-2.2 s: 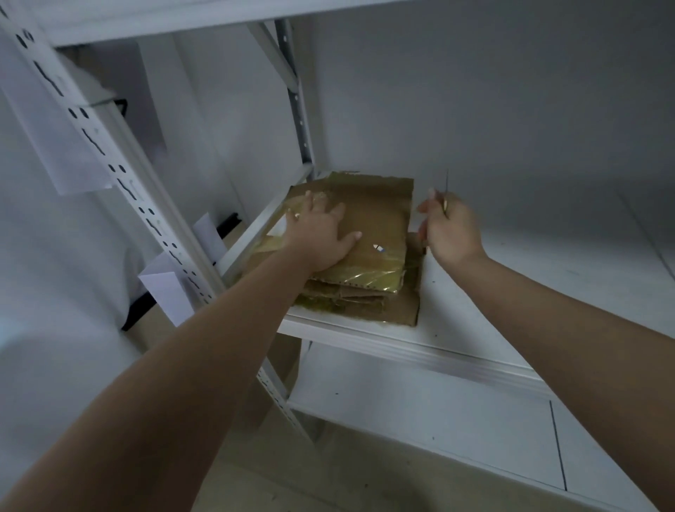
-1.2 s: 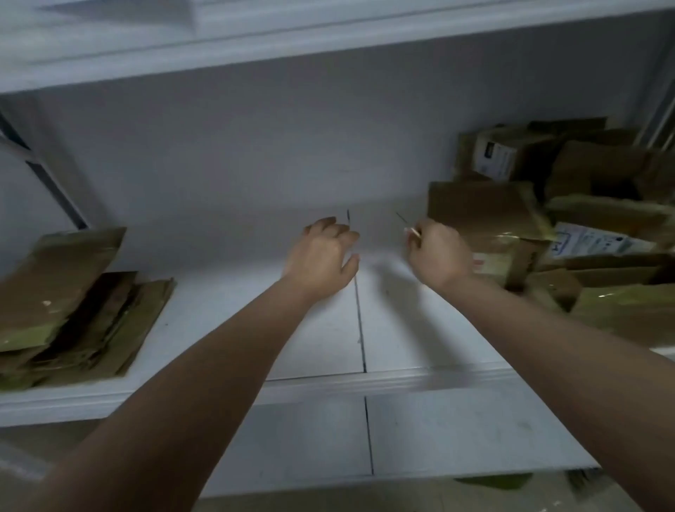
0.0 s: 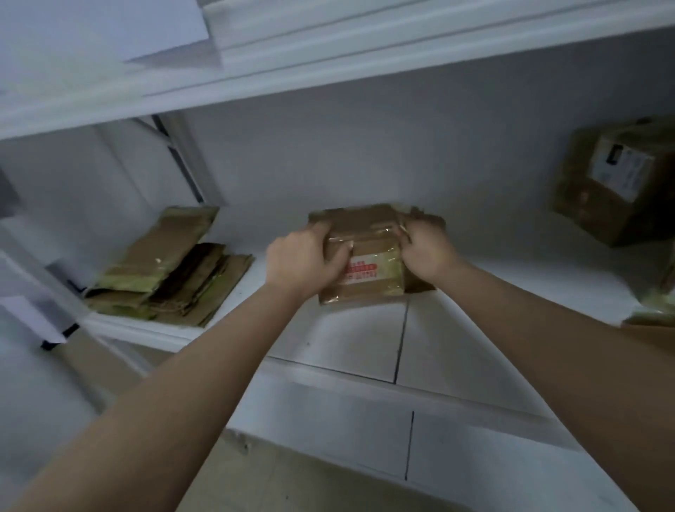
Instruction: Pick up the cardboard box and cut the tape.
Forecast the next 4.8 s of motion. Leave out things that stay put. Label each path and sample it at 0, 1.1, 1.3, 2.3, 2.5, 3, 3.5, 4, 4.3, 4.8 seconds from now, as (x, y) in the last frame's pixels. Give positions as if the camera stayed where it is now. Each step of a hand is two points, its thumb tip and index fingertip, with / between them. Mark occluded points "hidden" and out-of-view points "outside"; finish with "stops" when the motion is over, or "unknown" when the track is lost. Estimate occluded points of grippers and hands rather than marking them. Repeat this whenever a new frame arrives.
small cardboard box with red-printed tape: (367, 251) (354, 256) (363, 257) (372, 253) (365, 255) (365, 253) (364, 254) stops
yellow utility knife: (402, 227) (420, 252) (438, 257) (444, 272) (440, 266) (435, 262) (435, 263) (421, 262) (402, 280) (368, 329)
left hand: (349, 243)/(331, 224) (361, 272)/(322, 266) (387, 267)/(354, 251) (379, 274)/(352, 237) (376, 278)/(357, 237) (371, 278)/(355, 241) (370, 280)/(355, 243) (371, 274)/(364, 247) stops
right hand: (399, 227)/(393, 217) (412, 251)/(406, 263) (431, 265)/(433, 267) (443, 271)/(441, 280) (442, 268)/(439, 272) (435, 267)/(435, 270) (435, 269)/(429, 275) (419, 272)/(414, 276) (402, 290)/(392, 290) (366, 322)/(360, 318)

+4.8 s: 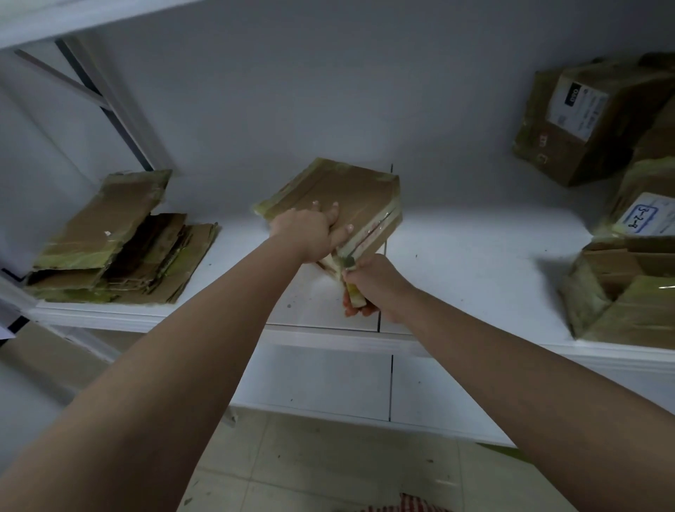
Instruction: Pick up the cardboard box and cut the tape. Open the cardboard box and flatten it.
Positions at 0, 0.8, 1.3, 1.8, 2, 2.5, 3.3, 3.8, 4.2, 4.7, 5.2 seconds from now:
small cardboard box with red-printed tape: (340, 211) (327, 226) (326, 225) (327, 225) (326, 224) (325, 224) (327, 227) (335, 208) (352, 207) (332, 205) (332, 206)
yellow utility knife: (351, 283) (412, 263) (408, 243) (400, 257) (397, 239) (394, 238) (401, 265) (412, 257) (407, 254) (398, 250) (403, 235)
left hand: (352, 226)/(338, 201) (329, 249)/(304, 227) (328, 244)/(302, 226) (327, 245)/(302, 227) (323, 245)/(300, 227) (325, 245)/(300, 227) (327, 248)/(301, 225) (337, 218)/(314, 220) (351, 240)/(350, 205) (373, 227)/(347, 216) (362, 217)/(344, 220)
right hand: (349, 276)/(343, 273) (410, 267)/(412, 278) (400, 236)/(401, 246) (405, 252)/(406, 259) (401, 240)/(405, 248) (397, 240)/(401, 247) (406, 263)/(409, 265) (417, 258)/(421, 262) (416, 257)/(417, 258) (404, 258)/(407, 258) (417, 256)/(413, 246)

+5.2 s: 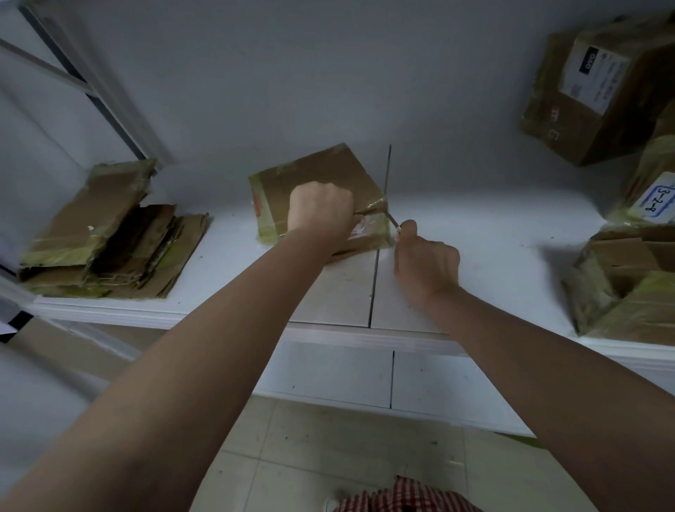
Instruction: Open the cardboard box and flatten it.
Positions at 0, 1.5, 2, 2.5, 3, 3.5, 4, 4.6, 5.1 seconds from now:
small cardboard box with red-printed tape: (319, 196) (319, 196) (315, 211) (310, 208) (311, 211) (309, 210) (305, 207) (293, 194) (301, 210)
yellow utility knife: (397, 225) (404, 243) (401, 226) (384, 212) hidden hidden hidden (313, 211) (323, 215)
left hand: (351, 207)/(332, 211) (329, 206)/(332, 197) (275, 210)/(289, 206) (338, 262)/(327, 189) (308, 261)/(320, 196) (305, 263)/(317, 199) (305, 243)/(307, 186) (278, 201)/(270, 166) (270, 201)/(275, 178)
right hand: (411, 247)/(407, 237) (414, 260)/(415, 259) (407, 225)/(403, 232) (358, 210)/(366, 226) (362, 241)/(357, 196) (350, 217)/(342, 199) (351, 226)/(336, 188) (308, 219)/(307, 156) (326, 217)/(329, 181)

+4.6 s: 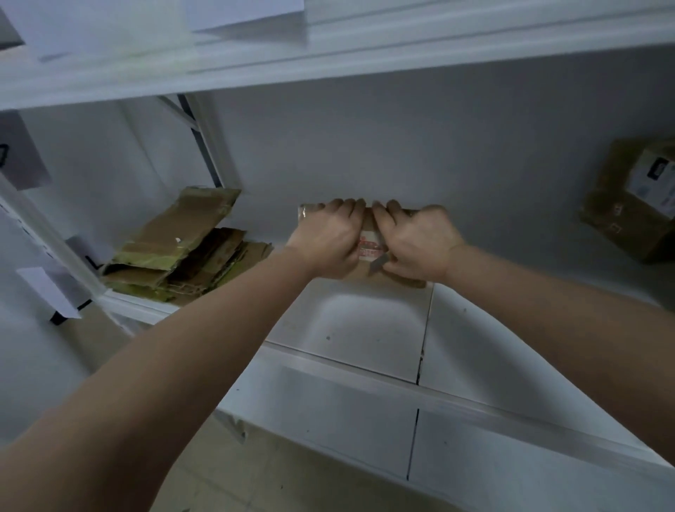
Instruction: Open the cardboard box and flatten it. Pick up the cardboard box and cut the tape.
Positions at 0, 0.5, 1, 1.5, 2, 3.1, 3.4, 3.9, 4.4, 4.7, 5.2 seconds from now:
small cardboard box with red-printed tape: (367, 243) (372, 258) (374, 283) (382, 286) (379, 287) (377, 270) (376, 271) (380, 269) (384, 284) (382, 283) (381, 279)
yellow utility knife: (382, 261) (391, 266) (400, 321) (417, 337) (409, 332) (415, 261) (419, 263) (386, 335) (398, 392) (413, 348) (426, 290)
left hand: (355, 247)/(350, 214) (347, 246)/(353, 226) (327, 305)/(333, 272) (327, 328)/(326, 281) (325, 325)/(330, 280) (349, 270)/(361, 261) (352, 284)/(355, 279) (351, 291)/(364, 259) (352, 292)/(363, 257) (353, 294)/(364, 256) (379, 293)/(365, 262)
right hand: (377, 267)/(386, 212) (394, 268)/(403, 238) (408, 315)/(396, 279) (435, 361)/(418, 312) (410, 329)/(407, 295) (419, 258)/(427, 263) (422, 264)/(430, 264) (394, 334)/(372, 302) (404, 375)/(375, 346) (422, 355)/(400, 324) (407, 291)/(447, 253)

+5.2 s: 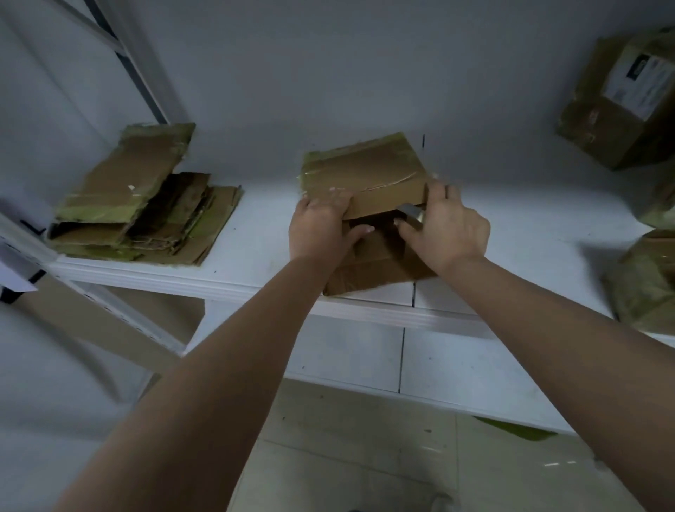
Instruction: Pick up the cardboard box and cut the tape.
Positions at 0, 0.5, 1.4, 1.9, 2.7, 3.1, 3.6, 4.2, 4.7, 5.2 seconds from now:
small cardboard box with red-printed tape: (369, 208) (361, 210) (353, 243) (363, 241) (357, 254) (361, 259) (363, 260) (361, 255) (358, 255) (371, 252)
yellow utility knife: (417, 214) (430, 218) (426, 240) (417, 214) (377, 247) (385, 230) (380, 237) (369, 260) (386, 264) (425, 216)
left hand: (368, 223)/(350, 192) (322, 260)/(328, 185) (271, 244)/(284, 234) (359, 211)/(358, 168) (363, 248)/(353, 215) (349, 239)/(343, 213) (357, 244)/(346, 210) (347, 260)/(337, 224) (338, 257)/(313, 228) (334, 249)/(306, 228)
right hand: (397, 218)/(436, 173) (438, 232)/(424, 172) (404, 243)/(405, 237) (419, 216)/(417, 185) (381, 249)/(382, 216) (392, 235)/(388, 219) (383, 238)/(377, 207) (373, 261)/(371, 226) (386, 263)/(384, 229) (423, 218)/(425, 232)

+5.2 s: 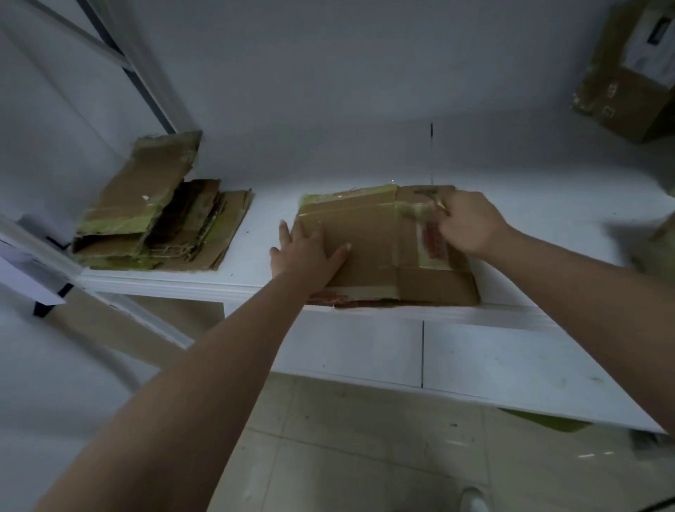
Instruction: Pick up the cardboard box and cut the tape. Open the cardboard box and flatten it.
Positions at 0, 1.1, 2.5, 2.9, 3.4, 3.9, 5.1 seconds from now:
small cardboard box with red-printed tape: (385, 246) (374, 226) (101, 194) (128, 207) (142, 217) (143, 218) (112, 191)
yellow utility knife: (439, 205) (437, 218) (182, 176) (169, 195) (185, 210) (190, 212) (248, 177)
left hand: (347, 245)/(318, 226) (336, 258)/(263, 235) (81, 197)/(81, 188) (114, 212)/(105, 189) (154, 208)/(149, 185) (154, 209)/(150, 185) (178, 177)/(186, 157)
right hand: (436, 207)/(439, 222) (411, 235)/(453, 210) (149, 189)/(194, 187) (166, 195)/(163, 172) (184, 212)/(182, 184) (186, 210)/(184, 184) (242, 174)/(258, 176)

